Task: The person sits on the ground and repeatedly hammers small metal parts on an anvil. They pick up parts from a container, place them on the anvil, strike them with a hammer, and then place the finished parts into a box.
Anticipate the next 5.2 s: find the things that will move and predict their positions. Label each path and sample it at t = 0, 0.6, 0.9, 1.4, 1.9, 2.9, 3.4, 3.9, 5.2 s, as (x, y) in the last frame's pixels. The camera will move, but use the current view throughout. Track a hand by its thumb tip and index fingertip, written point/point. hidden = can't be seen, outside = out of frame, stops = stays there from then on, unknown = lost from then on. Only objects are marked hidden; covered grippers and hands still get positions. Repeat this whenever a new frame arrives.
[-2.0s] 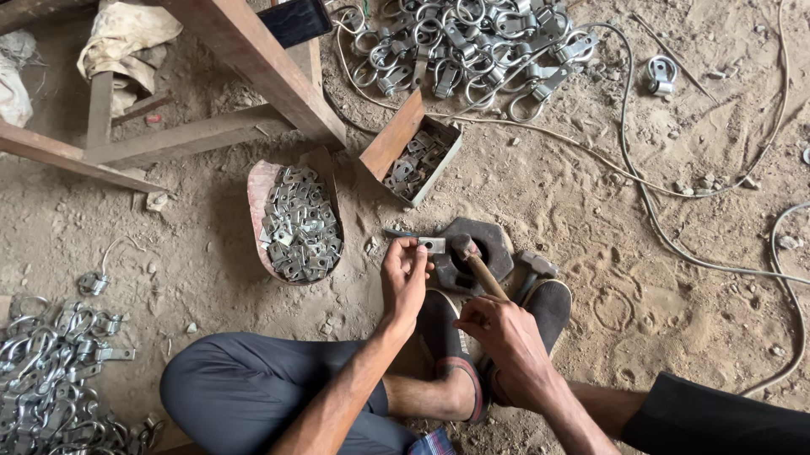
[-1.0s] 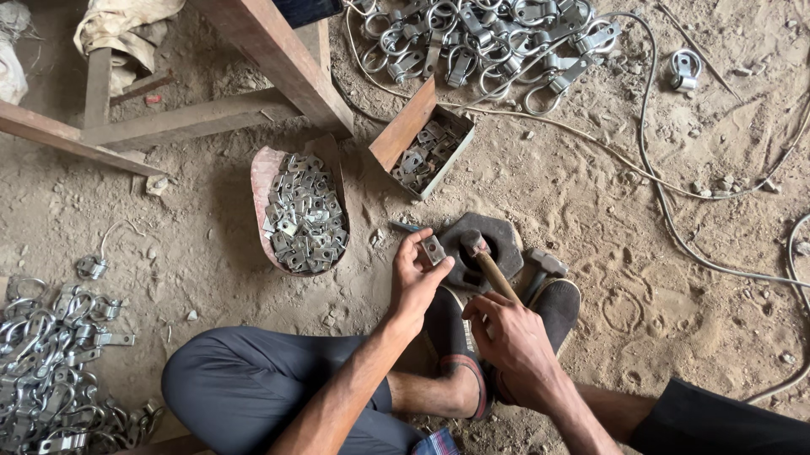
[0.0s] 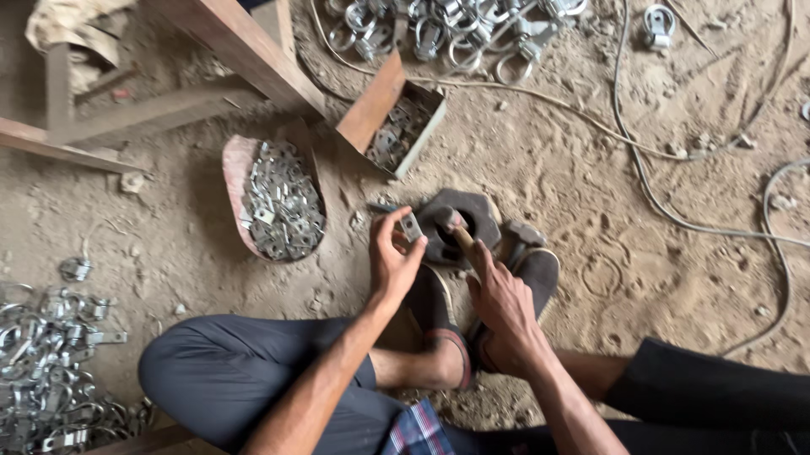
wooden-handled hammer: (463, 240) (462, 239) (460, 240) (478, 235) (484, 205) (446, 218) (449, 220) (422, 236) (447, 249)
small metal plate with hole: (410, 227) (423, 219) (425, 218) (434, 208) (438, 208) (438, 208) (438, 208) hidden hidden
left hand: (423, 243)/(408, 213) (435, 229)/(419, 205) (436, 229)/(423, 205) (447, 219)/(430, 195) (426, 232)/(392, 199) (413, 223)/(423, 201) (400, 222)/(401, 204) (395, 212)/(400, 202) (428, 208)/(427, 189)
right hand: (467, 278)/(480, 237) (475, 272)/(487, 251) (472, 272)/(485, 254) (491, 268)/(494, 258) (488, 249)/(496, 214) (456, 257)/(458, 217) (454, 259)/(457, 222) (432, 276)/(429, 239) (457, 283)/(446, 248)

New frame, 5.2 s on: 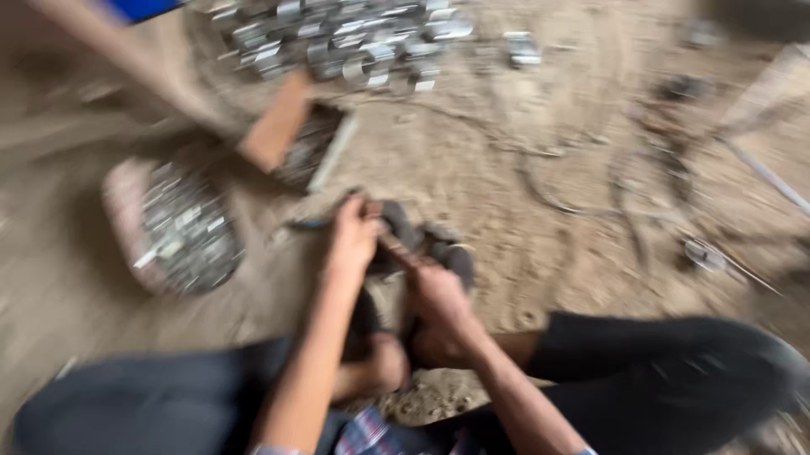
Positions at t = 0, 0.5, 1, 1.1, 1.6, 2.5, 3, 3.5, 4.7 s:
wooden-handled hammer: (392, 245) (385, 261) (390, 258) (385, 255) (384, 254) (384, 244) (374, 243) (406, 235) (407, 216)
small metal plate with hole: hidden hidden hidden hidden (226, 201) (332, 213) (342, 211) (352, 210) (361, 205)
left hand: (361, 215)/(357, 197) (300, 199)/(316, 197) (224, 229)/(213, 220) (227, 234)/(219, 228) (227, 203)/(223, 201) (337, 214)/(331, 202) (341, 220)/(333, 204) (363, 223)/(336, 199) (367, 215)/(349, 195)
right hand: (408, 277)/(391, 244) (405, 288)/(383, 255) (413, 285)/(389, 254) (410, 283)/(386, 252) (407, 285)/(390, 253) (409, 281)/(417, 274) (408, 284)/(410, 267) (421, 271)/(427, 255) (416, 254)/(424, 221)

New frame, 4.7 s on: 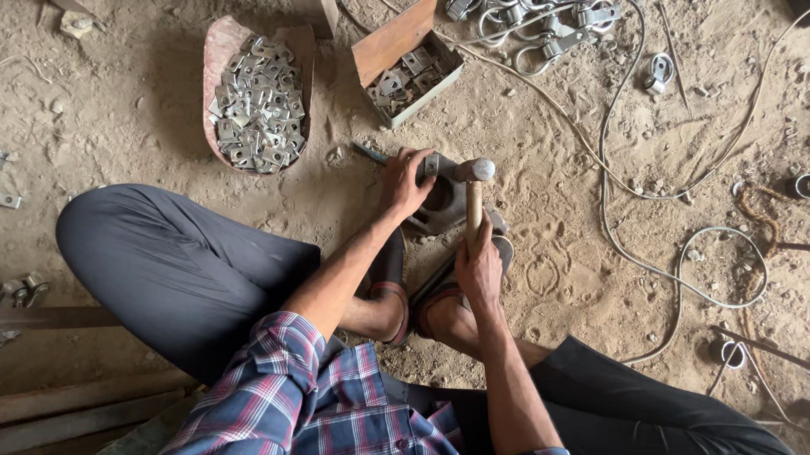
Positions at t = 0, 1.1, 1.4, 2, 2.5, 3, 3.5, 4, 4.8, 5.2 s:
wooden-handled hammer: (475, 198) (453, 182) (443, 183) (451, 184) (490, 161) (438, 181) (515, 165) (442, 186) (452, 191) (450, 191)
left hand: (433, 178)/(428, 150) (414, 192)/(390, 150) (415, 197)/(390, 153) (424, 206)/(403, 157) (433, 226)/(401, 153) (435, 232)/(399, 157) (433, 233)/(401, 156) (430, 235)/(398, 159) stops
right hand: (464, 238)/(488, 211) (448, 221)/(461, 184) (441, 226)/(452, 184) (449, 228)/(459, 186) (468, 204)/(487, 176) (438, 225)/(446, 184) (479, 212)/(512, 190) (442, 235)/(449, 191) (446, 235)/(459, 195) (447, 233)/(459, 195)

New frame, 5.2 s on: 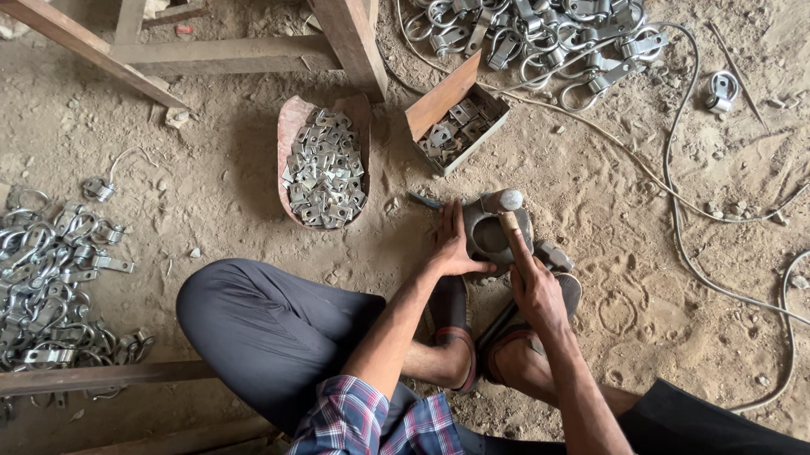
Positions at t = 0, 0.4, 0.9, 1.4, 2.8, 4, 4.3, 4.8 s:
wooden-handled hammer: (510, 225) (512, 224) (512, 223) (512, 224) (531, 219) (529, 214) (526, 214) (512, 215)
right hand: (511, 267)/(519, 229) (508, 267)/(521, 228) (511, 265)/(522, 228) (509, 265)/(522, 230) (527, 254)/(544, 226) (524, 252)/(544, 221) (523, 254)/(542, 221) (516, 259)/(524, 221)

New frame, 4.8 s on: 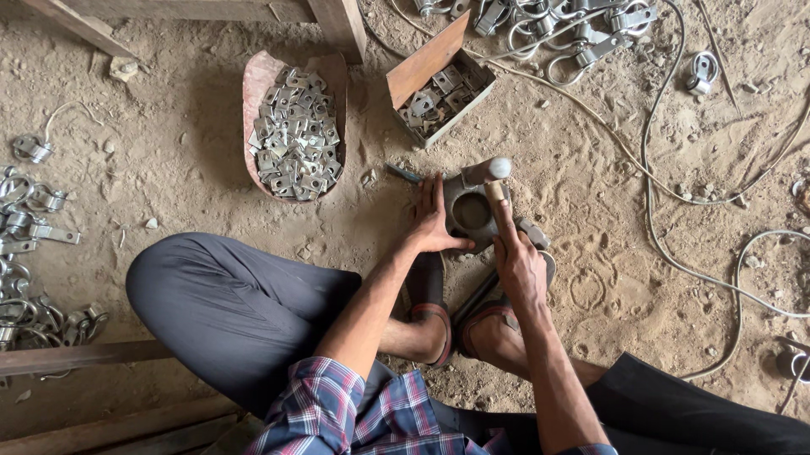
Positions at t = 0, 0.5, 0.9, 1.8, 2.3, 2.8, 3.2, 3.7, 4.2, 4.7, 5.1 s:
wooden-handled hammer: (495, 195) (492, 204) (494, 204) (494, 196) (497, 198) (477, 201) (476, 200) (479, 199) (506, 188) (480, 197) (499, 210)
left hand: (470, 247)/(435, 174) (470, 258)/(448, 170) (470, 258)/(455, 172) (473, 248)/(451, 172) (476, 247)/(445, 164) (476, 249)/(448, 166) (473, 249)/(451, 168) (472, 243)/(450, 161) (473, 244)/(439, 161) stops
right hand: (496, 240)/(507, 201) (494, 249)/(504, 210) (494, 250)/(506, 213) (498, 246)/(506, 204) (495, 238)/(508, 206) (476, 245)/(485, 205) (475, 248)/(487, 209) (482, 248)/(491, 209) (494, 233)/(509, 204) (481, 244)/(492, 206) (497, 259)/(513, 216)

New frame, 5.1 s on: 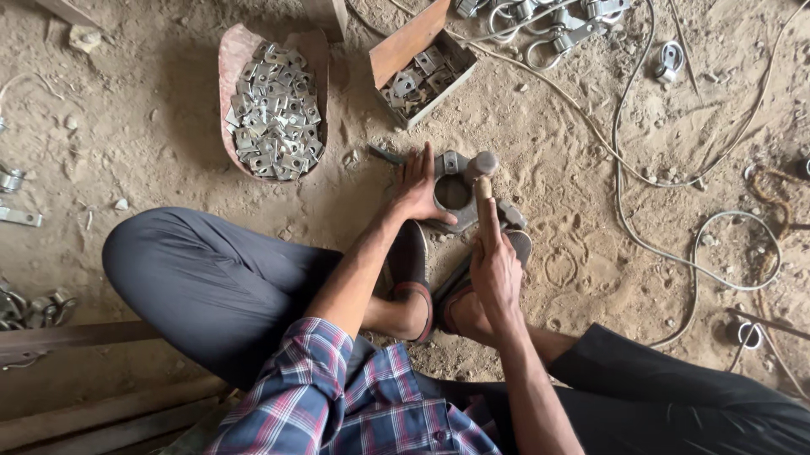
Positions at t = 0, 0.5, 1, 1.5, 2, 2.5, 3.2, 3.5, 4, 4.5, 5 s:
wooden-handled hammer: (483, 191) (487, 192) (491, 188) (489, 185) (483, 191) (481, 182) (455, 168) (461, 172) (452, 198) (459, 187) (483, 176)
left hand: (451, 224)/(424, 144) (444, 179)/(444, 151) (445, 158)/(442, 137) (445, 174)/(442, 139) (449, 211)/(420, 165) (460, 229)/(423, 163) (459, 223)/(422, 162) (458, 227)/(423, 162) (449, 221)/(424, 152) (449, 184)/(441, 147) (440, 171)/(433, 140)
right hand: (480, 240)/(497, 197) (478, 239)/(498, 198) (483, 234)/(500, 194) (481, 234)/(499, 193) (479, 236)/(497, 195) (479, 225)/(489, 186) (455, 213)/(461, 174) (460, 215)/(468, 175) (451, 242)/(462, 200) (459, 231)/(467, 189) (473, 216)/(488, 186)

